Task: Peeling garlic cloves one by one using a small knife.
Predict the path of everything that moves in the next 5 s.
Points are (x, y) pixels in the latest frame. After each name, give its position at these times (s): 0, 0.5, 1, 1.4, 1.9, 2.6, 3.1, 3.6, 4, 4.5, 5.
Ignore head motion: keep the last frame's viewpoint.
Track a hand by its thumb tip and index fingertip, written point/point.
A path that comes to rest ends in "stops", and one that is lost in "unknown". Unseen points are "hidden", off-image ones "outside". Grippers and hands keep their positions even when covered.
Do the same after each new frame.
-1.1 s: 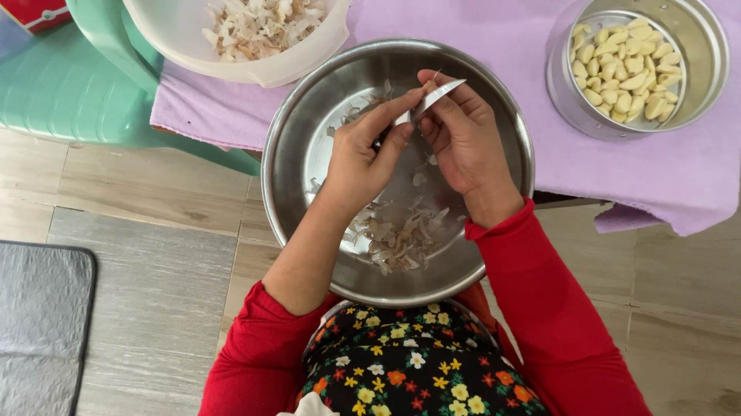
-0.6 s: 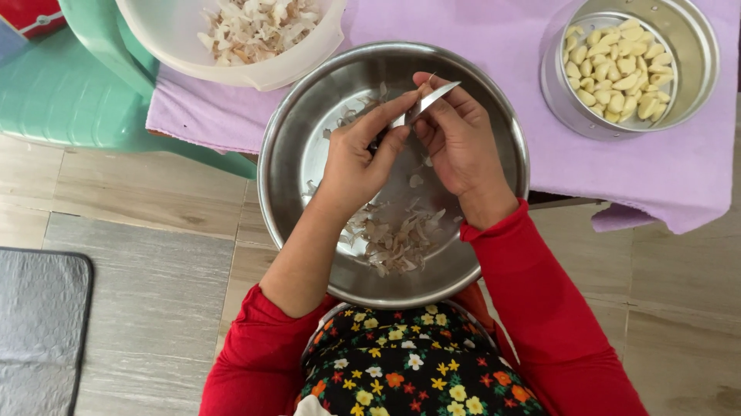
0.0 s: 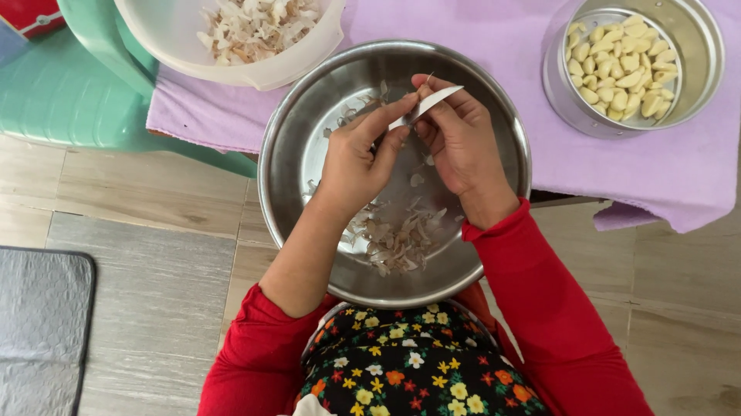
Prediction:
small paring knife: (416, 111) (415, 110) (412, 107) (389, 91) (383, 93) (418, 110) (414, 108) (402, 103) (379, 85) (405, 99) (413, 107)
garlic clove: (424, 92) (423, 91) (422, 92) (409, 107) (424, 99) (426, 91) (423, 91) (418, 94) (414, 111) (424, 91) (421, 92)
left hand: (401, 130)/(411, 100) (402, 127)/(411, 102) (403, 126)/(411, 101) (381, 105)/(387, 76) (380, 112)/(382, 81) (405, 131)/(411, 93) (402, 128)/(406, 92) (396, 120)/(402, 90) (374, 108)/(377, 76) (395, 122)/(396, 89) (404, 128)/(405, 91)
right hand: (424, 91)/(415, 81) (424, 92)/(414, 79) (425, 93)/(415, 78) (421, 100)/(408, 82) (432, 94)/(426, 82) (430, 93)/(428, 77) (430, 95)/(428, 80) (424, 95)/(424, 87) (419, 108)/(411, 88) (431, 91)/(427, 77) (426, 99)/(424, 79)

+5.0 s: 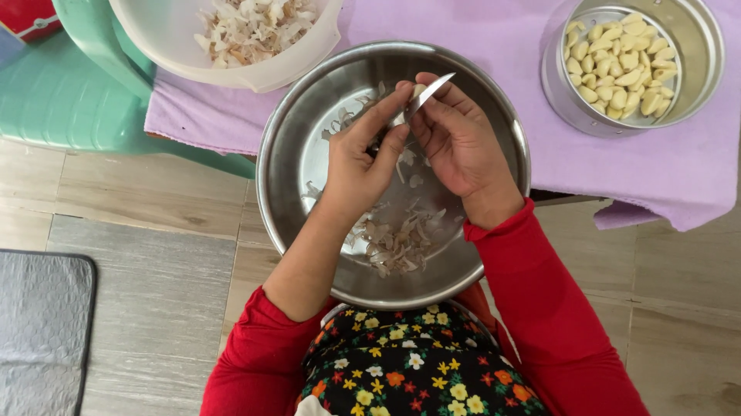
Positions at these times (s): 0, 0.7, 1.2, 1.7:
small paring knife: (411, 107) (398, 101) (393, 94) (351, 75)
garlic clove: (419, 92) (416, 95) (413, 110) (412, 111)
left hand: (402, 129)/(403, 92) (388, 120)/(401, 88) (388, 117)/(392, 86) (352, 97)/(349, 65)
right hand: (424, 100)/(422, 79) (425, 98)/(416, 77) (415, 105)/(416, 88) (420, 115)/(407, 93)

